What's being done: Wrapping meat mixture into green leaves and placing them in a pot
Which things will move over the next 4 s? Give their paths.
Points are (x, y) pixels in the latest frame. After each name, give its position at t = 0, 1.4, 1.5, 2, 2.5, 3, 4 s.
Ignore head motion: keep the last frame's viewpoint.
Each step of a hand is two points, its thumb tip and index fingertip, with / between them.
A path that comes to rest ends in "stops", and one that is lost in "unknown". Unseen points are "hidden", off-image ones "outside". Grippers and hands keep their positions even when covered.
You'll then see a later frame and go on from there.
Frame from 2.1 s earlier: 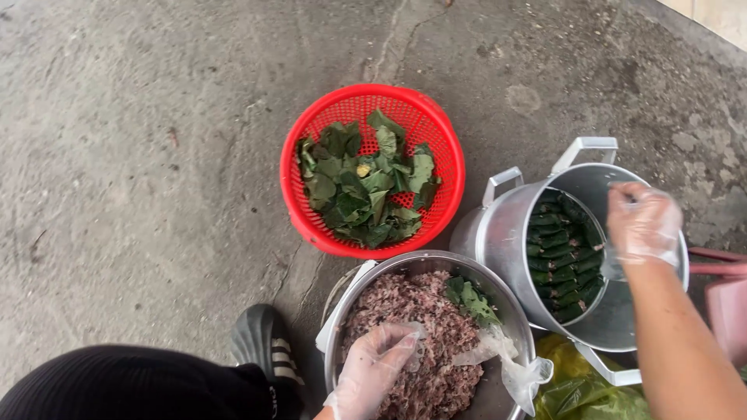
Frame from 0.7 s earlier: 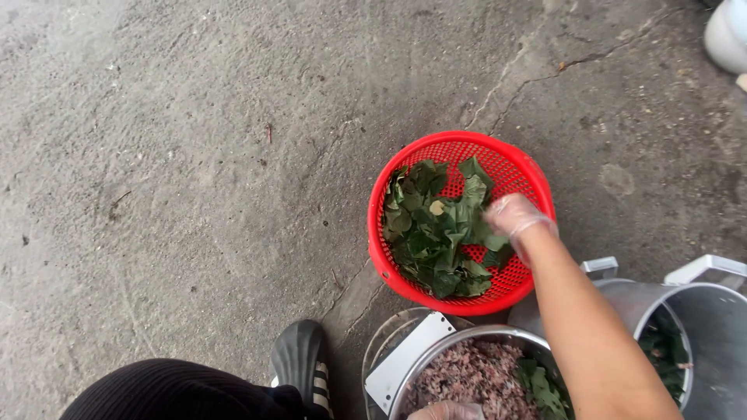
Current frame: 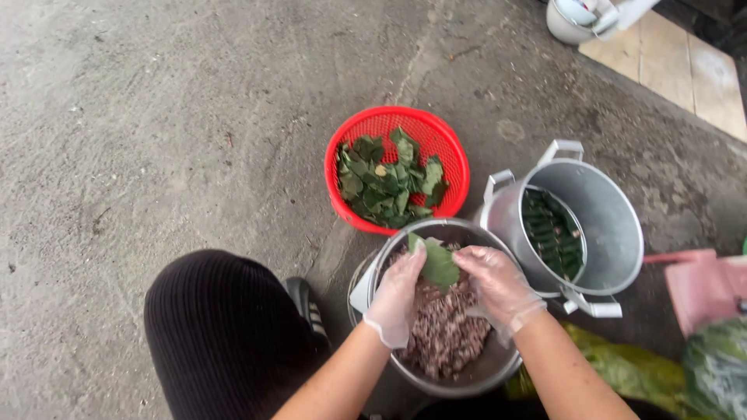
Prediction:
green wrapping leaf: (437, 262) (468, 277) (472, 280) (473, 294) (471, 292) (475, 294) (460, 290)
left hand: (424, 248)/(439, 253) (459, 295)/(467, 290) (458, 303)/(464, 290) (467, 302)/(473, 287) (459, 306)/(467, 293) (464, 310)/(469, 296) (442, 274)/(447, 274)
right hand: (452, 256)/(454, 257) (467, 299)/(469, 292) (466, 299)/(471, 291) (471, 302)/(473, 297) (467, 303)/(468, 300) (472, 304)/(472, 299) (475, 292)/(475, 293)

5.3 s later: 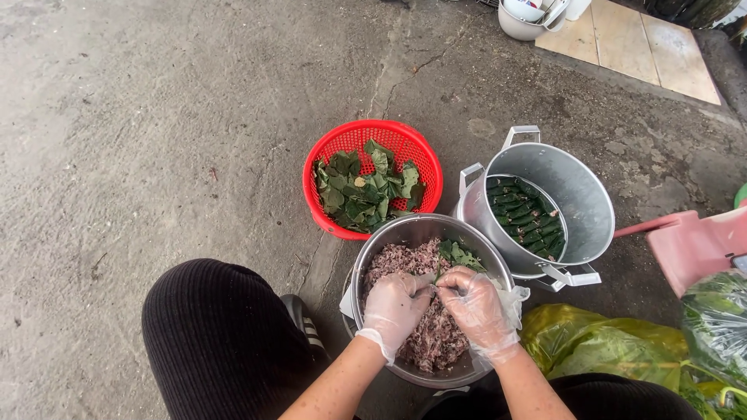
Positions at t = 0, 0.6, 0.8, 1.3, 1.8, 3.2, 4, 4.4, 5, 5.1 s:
green wrapping leaf: (435, 278) (435, 276) (437, 280) (445, 277) (443, 281) (439, 317) (435, 321) (443, 296) stops
left hand: (426, 292)/(434, 276) (426, 288)/(433, 275) (433, 296)/(436, 280) (431, 290)/(439, 278) (433, 292)/(439, 280) (439, 297)/(443, 299) (438, 300)/(442, 302) (434, 287)/(438, 281) (434, 296)/(437, 294) (432, 295)/(435, 294)

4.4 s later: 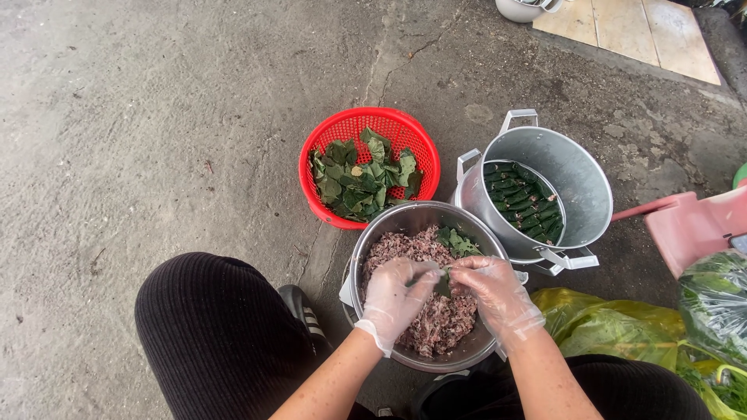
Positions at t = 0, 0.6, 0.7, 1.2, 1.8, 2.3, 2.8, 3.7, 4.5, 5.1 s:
green wrapping leaf: (441, 283) (438, 283) (437, 284) (437, 277) (451, 303) (429, 301) (440, 290) (442, 288) (451, 276) (443, 285)
left hand: (432, 275)/(436, 269) (432, 284)/(435, 281) (431, 283)/(434, 281) (427, 280)/(430, 278) (429, 288)/(428, 293) (426, 282)/(425, 285) (432, 283)/(431, 281) (424, 267)/(420, 277) (431, 262)/(421, 255) (421, 273)/(419, 275)
right hand: (448, 273)/(448, 270) (449, 281)/(445, 279) (449, 279)/(444, 276) (437, 287)/(442, 282) (450, 283)/(446, 277) (440, 290)/(436, 274) (446, 279)/(445, 261) (450, 290)/(439, 262) (452, 281)/(451, 251) (449, 289)/(440, 251)

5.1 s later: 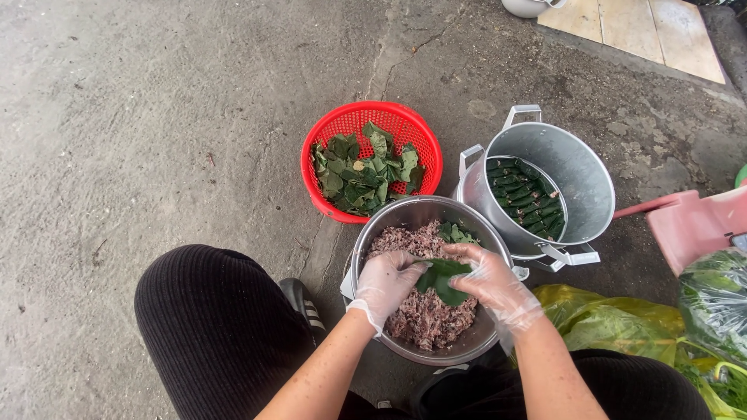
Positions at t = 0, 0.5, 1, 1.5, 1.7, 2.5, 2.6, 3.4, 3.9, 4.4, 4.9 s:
green wrapping leaf: (444, 280) (457, 261) (437, 262) (423, 252) (437, 263) (414, 255) (414, 257) (374, 241) (366, 242) (357, 237) (359, 250)
spare green leaf: (413, 259) (413, 259) hidden hidden hidden hidden (422, 289) (413, 273) (408, 271) (456, 238) (449, 234)
left hand: (421, 268)/(420, 270) (450, 283)/(431, 227) (437, 263)/(439, 240) (416, 250)/(425, 239) (428, 256)/(437, 250) (429, 260)/(432, 256) (429, 264)/(432, 258) (377, 228)/(385, 222) (368, 232)/(374, 220) (354, 228)/(360, 218) (356, 238)/(361, 232)
right hand: (449, 284)/(441, 246) (456, 271)/(457, 237) (461, 246)/(459, 227) (475, 243)/(451, 244) (451, 259)/(457, 255) (427, 277)/(429, 267) (431, 274)/(427, 268) (445, 290)/(449, 276) (423, 280)/(415, 273) (460, 263)/(473, 232) (381, 264)/(396, 234)

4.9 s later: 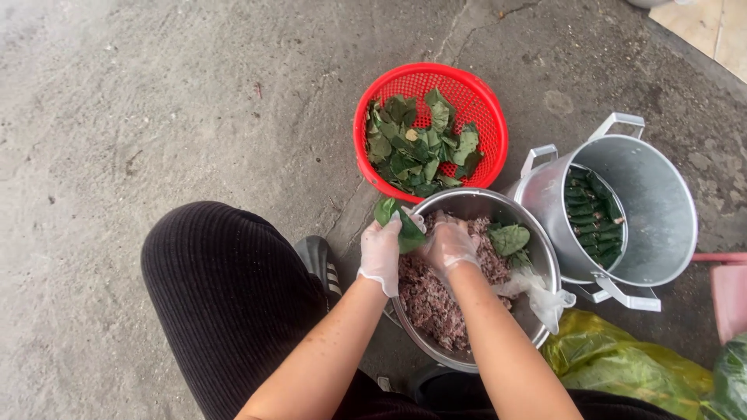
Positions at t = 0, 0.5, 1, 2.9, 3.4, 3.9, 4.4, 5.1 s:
green wrapping leaf: (400, 225) (400, 223) (408, 224) hidden hidden (449, 257) (454, 264) (462, 262)
portion of minced meat mixture: hidden hidden hidden hidden hidden hidden (466, 279) (482, 282)
right hand: (417, 245)/(439, 217) (415, 261)/(412, 256) (479, 285)/(486, 249) unknown

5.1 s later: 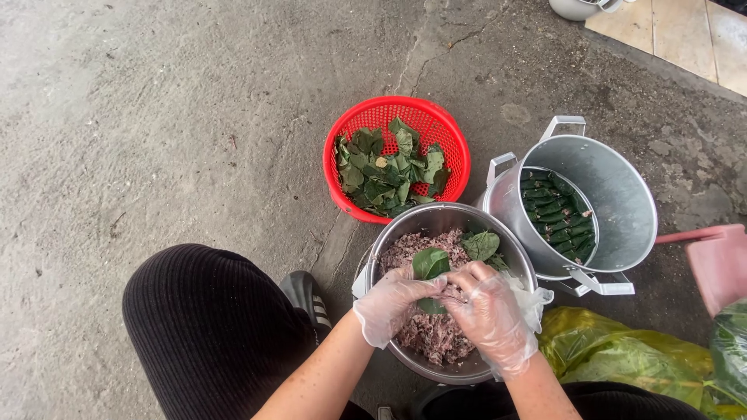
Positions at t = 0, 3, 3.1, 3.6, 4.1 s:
green wrapping leaf: (430, 275) (418, 258) (419, 255) (422, 272) (427, 276)
right hand: (438, 298)/(445, 277) (446, 287)/(451, 269) (450, 282)/(456, 269) (450, 297)/(449, 277) (454, 290)/(451, 288)

